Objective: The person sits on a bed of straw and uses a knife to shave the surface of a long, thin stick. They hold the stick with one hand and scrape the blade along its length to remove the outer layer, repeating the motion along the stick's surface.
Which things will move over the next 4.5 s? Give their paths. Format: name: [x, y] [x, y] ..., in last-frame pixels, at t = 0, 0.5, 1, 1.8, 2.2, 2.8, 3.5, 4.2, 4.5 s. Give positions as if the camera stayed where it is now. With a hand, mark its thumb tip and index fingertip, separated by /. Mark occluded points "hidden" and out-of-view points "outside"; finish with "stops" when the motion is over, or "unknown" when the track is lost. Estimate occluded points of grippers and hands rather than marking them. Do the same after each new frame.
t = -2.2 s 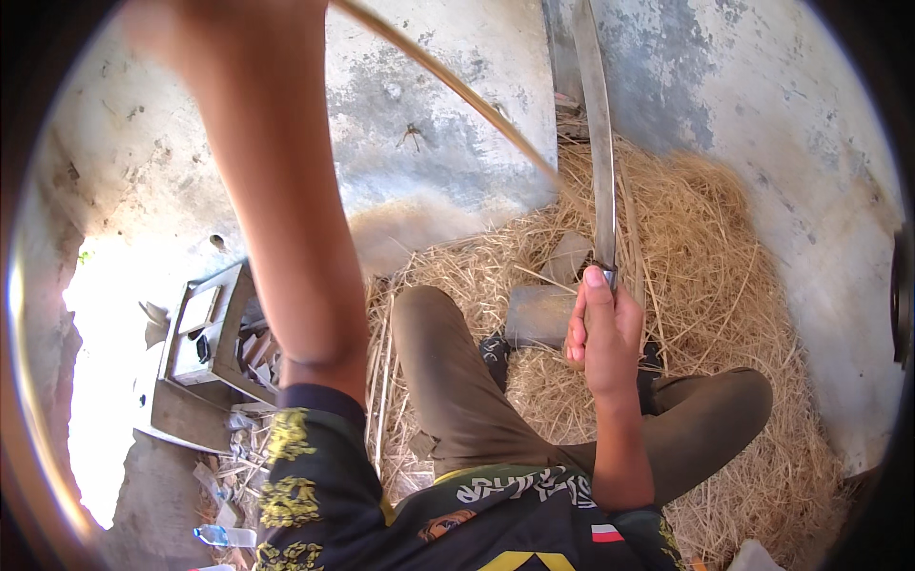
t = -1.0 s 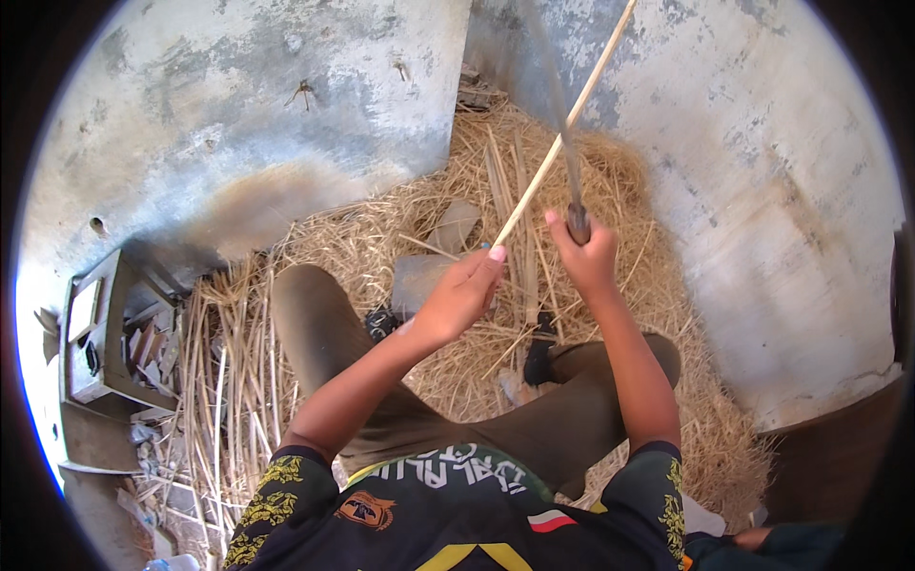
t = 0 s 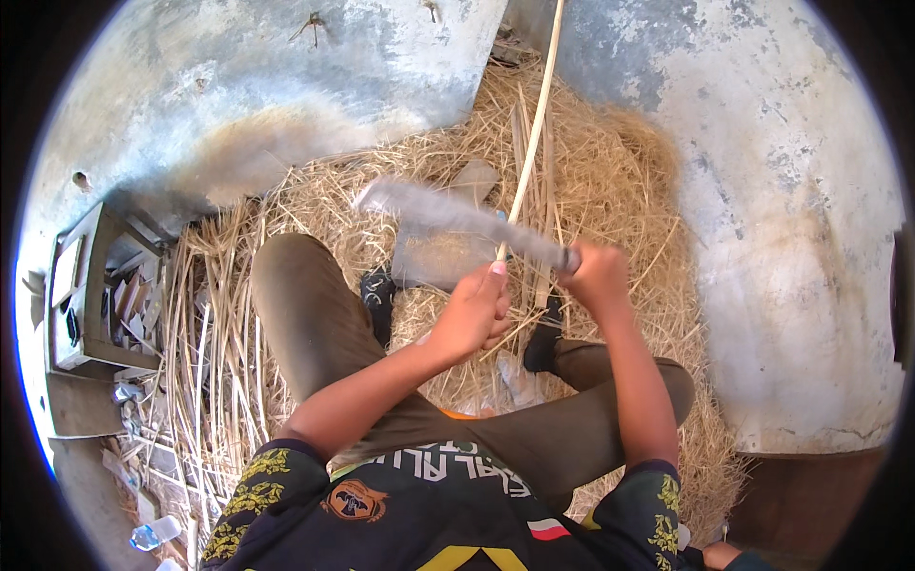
long steel knife: [479, 226] [474, 220] [574, 213] [538, 201] [556, 195] [568, 196] [490, 274] [534, 236] [594, 189]
long thin bamboo stick: [536, 136] [553, 147] [588, 181] [587, 163] [587, 180] [562, 189] [561, 185] [604, 218] [572, 252]
left hand: [500, 262]/[503, 291] [506, 274]/[505, 302] [519, 304]/[513, 332] [501, 282]/[490, 296] [510, 291]/[497, 306] [502, 287]/[497, 310] [503, 296]/[493, 320] [508, 345]/[495, 366] [467, 391]/[453, 414]
right hand: [572, 253]/[582, 254] [553, 265]/[566, 275] [596, 253]/[605, 253] [605, 253]/[617, 255] [613, 254]/[626, 258] [626, 259]/[637, 260] [597, 264]/[607, 261] [631, 249]/[639, 255] [637, 254]/[645, 265]

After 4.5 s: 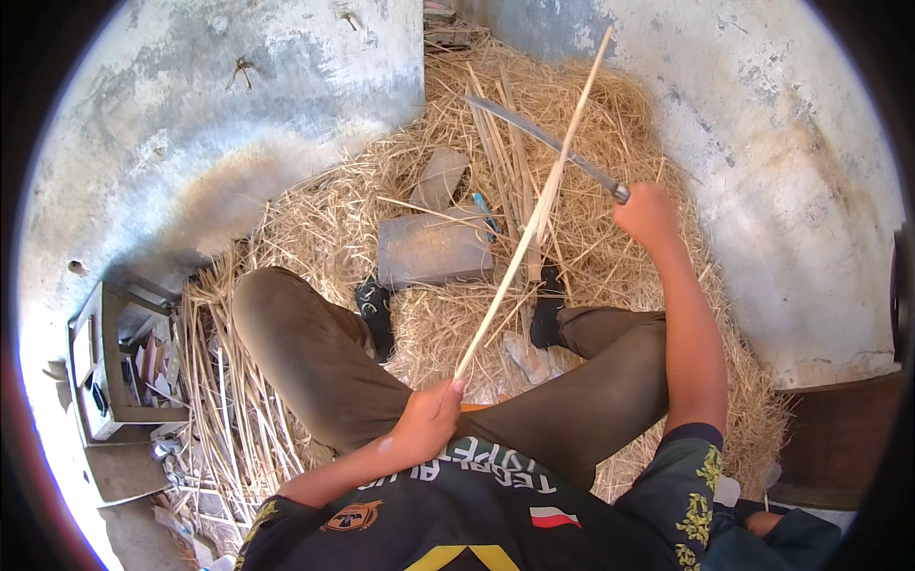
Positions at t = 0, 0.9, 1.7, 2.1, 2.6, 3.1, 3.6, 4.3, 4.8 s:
long steel knife: [558, 147] [692, 152] [437, 188] [424, 214] [584, 100] [669, 144] [674, 160] [477, 262] [720, 206]
long thin bamboo stick: [540, 217] [452, 228] [494, 143] [489, 145] [523, 212] [532, 281] [517, 318] [458, 315] [460, 281]
left hand: [459, 382]/[451, 407] [351, 411]/[350, 427] [439, 301]/[434, 318] [436, 320]/[431, 336] [441, 372]/[434, 382] [419, 411]/[413, 419] [381, 454]/[375, 464] [317, 482]/[315, 499] [324, 468]/[320, 494]
right hand: [618, 204]/[631, 214] [684, 191]/[683, 201] [520, 236]/[534, 235] [529, 224]/[546, 224] [624, 163]/[632, 168] [663, 191]/[670, 191] [675, 210]/[684, 204] [580, 247]/[583, 240] [705, 232]/[707, 242]

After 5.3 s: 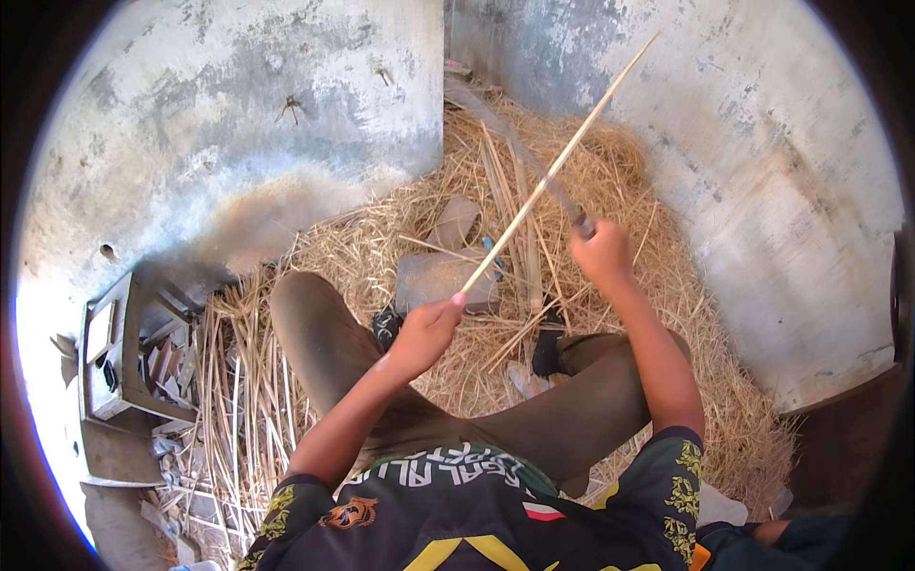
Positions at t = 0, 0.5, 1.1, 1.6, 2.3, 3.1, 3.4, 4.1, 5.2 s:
long steel knife: [529, 160] [502, 183] [496, 219] [492, 244] [650, 144] [616, 177] [693, 161] [459, 218] [582, 135]
long thin bamboo stick: [549, 177] [534, 144] [528, 155] [535, 154] [595, 195] [530, 248] [538, 268] [519, 133] [553, 174]
left hand: [458, 300]/[448, 332] [481, 265]/[472, 301] [483, 284]/[478, 319] [479, 282]/[474, 319] [507, 320]/[492, 356] [392, 401]/[379, 433] [373, 421]/[361, 450] [479, 238]/[474, 261] [488, 273]/[477, 287]
right hand: [580, 229]/[586, 236] [570, 230]/[581, 230] [577, 230]/[590, 236] [577, 228]/[590, 234] [649, 201]/[655, 208] [636, 203]/[645, 211] [667, 206]/[666, 223] [541, 235]/[552, 237] [624, 190]/[634, 203]

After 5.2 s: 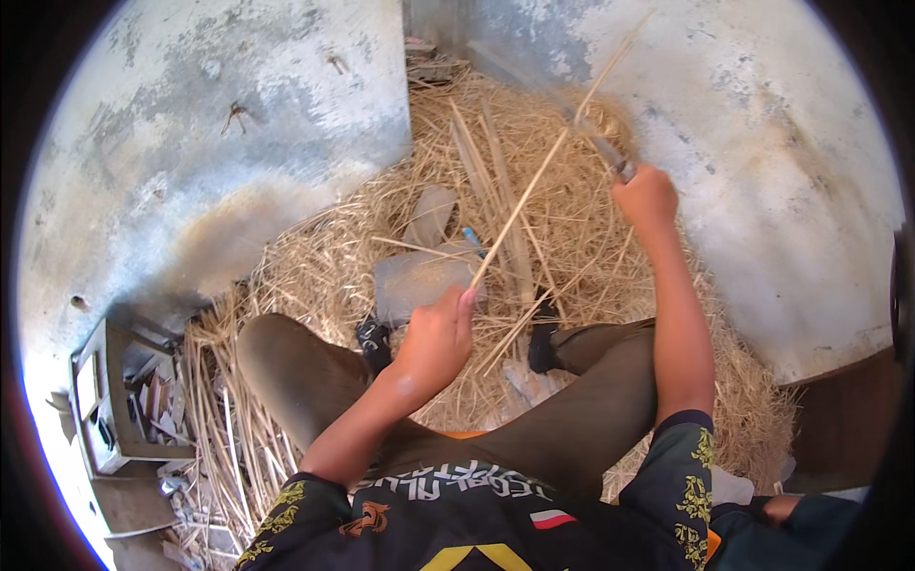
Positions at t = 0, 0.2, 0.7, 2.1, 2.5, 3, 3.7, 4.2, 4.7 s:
long steel knife: [569, 114] [522, 167] [628, 141] [634, 166] [473, 186] [456, 166] [549, 135] [462, 218] [582, 89]
long thin bamboo stick: [543, 168] [533, 153] [479, 258] [497, 202] [509, 129] [471, 143] [475, 176] [450, 188] [371, 178]
left hand: [475, 294]/[464, 308] [455, 307]/[446, 318] [380, 424]/[375, 437] [398, 417]/[396, 442] [436, 333]/[432, 372] [421, 339]/[422, 377] [414, 395]/[414, 430] [398, 417]/[405, 454] [346, 429]/[356, 458]
right hand: [619, 176]/[631, 189] [606, 194]/[615, 201] [627, 182]/[631, 189] [629, 204]/[635, 218] [558, 241]/[573, 242] [548, 230]/[562, 235] [589, 187]/[601, 190] [569, 187]/[581, 183] [599, 172]/[607, 190]

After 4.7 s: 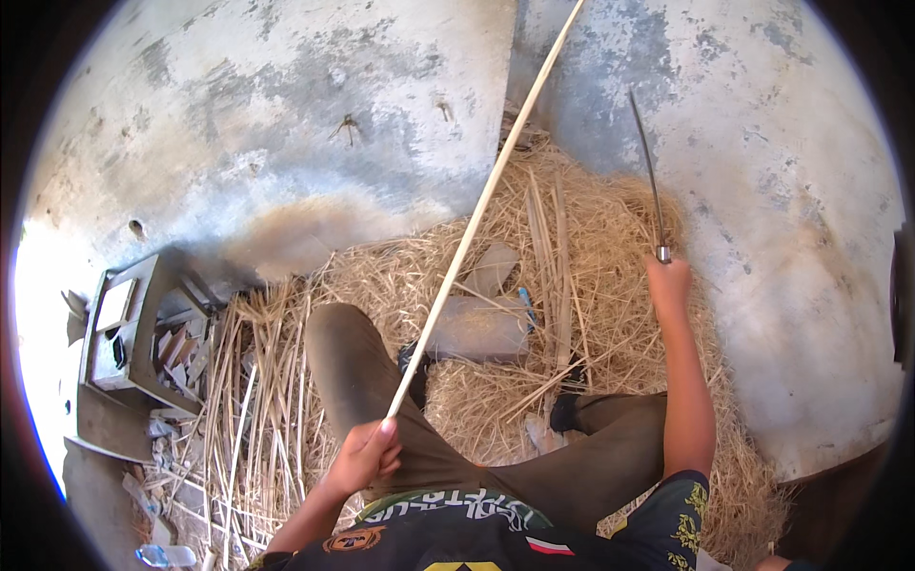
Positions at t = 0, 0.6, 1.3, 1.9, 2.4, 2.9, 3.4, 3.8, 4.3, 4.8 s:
long steel knife: [652, 183] [501, 285] [498, 336] [585, 205] [456, 316] [580, 201] [558, 242] [541, 274] [535, 268] [665, 238]
long thin bamboo stick: [476, 218] [583, 186] [586, 213] [563, 254] [502, 188] [552, 273] [542, 246] [553, 239] [541, 254] [534, 290]
left hand: [392, 419]/[390, 448] [521, 336]/[513, 376] [484, 370]/[471, 411] [468, 405]/[455, 440] [464, 358]/[463, 392] [483, 404]/[475, 434] [466, 402]/[460, 436] [467, 408]/[454, 446] [448, 414]/[437, 452] [394, 453]/[378, 482]
right hand: [653, 257]/[656, 274] [595, 290]/[606, 300] [598, 304]/[614, 310] [606, 294]/[616, 299] [562, 317]/[574, 316] [594, 286]/[604, 291] [587, 300]/[596, 307] [588, 304]/[599, 308] [591, 302]/[601, 302] [652, 275]/[656, 289]

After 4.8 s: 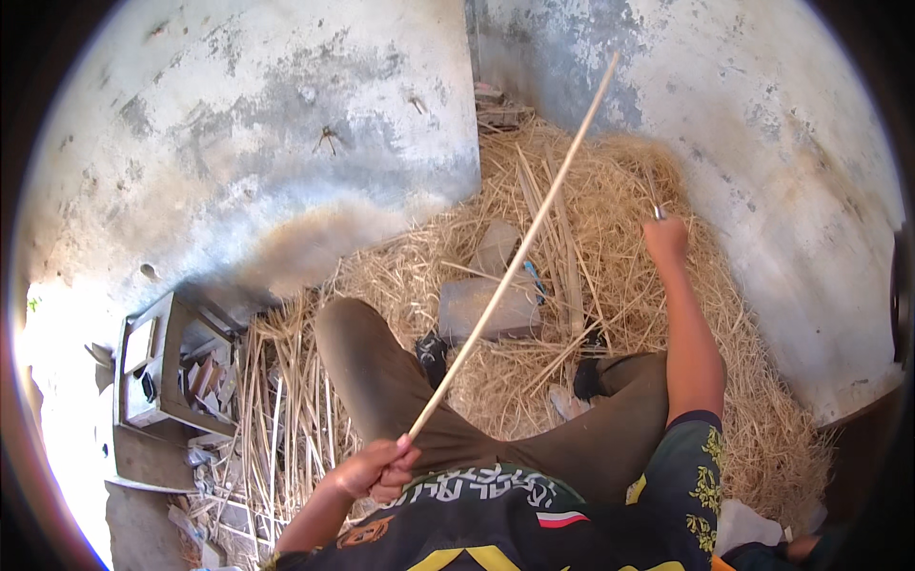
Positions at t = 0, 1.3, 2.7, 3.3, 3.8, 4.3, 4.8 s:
long steel knife: [650, 186] [620, 148] [494, 229] [500, 243] [424, 264] [464, 263] [509, 260]
long thin bamboo stick: [519, 257] [459, 319] [425, 159] [336, 170] [342, 215] [376, 221] [383, 193]
left hand: [406, 437]/[395, 468] [228, 454]/[309, 452] [383, 45]/[407, 78] [180, 50]/[241, 15] [171, 53]/[258, 61] [235, 19]/[326, 18] outside/[337, 7]
right hand: [645, 225]/[652, 239] [588, 206]/[590, 225] [516, 330]/[530, 347] [516, 339]/[528, 359] [454, 387]/[473, 410] [475, 400]/[491, 427] [487, 409]/[501, 436]

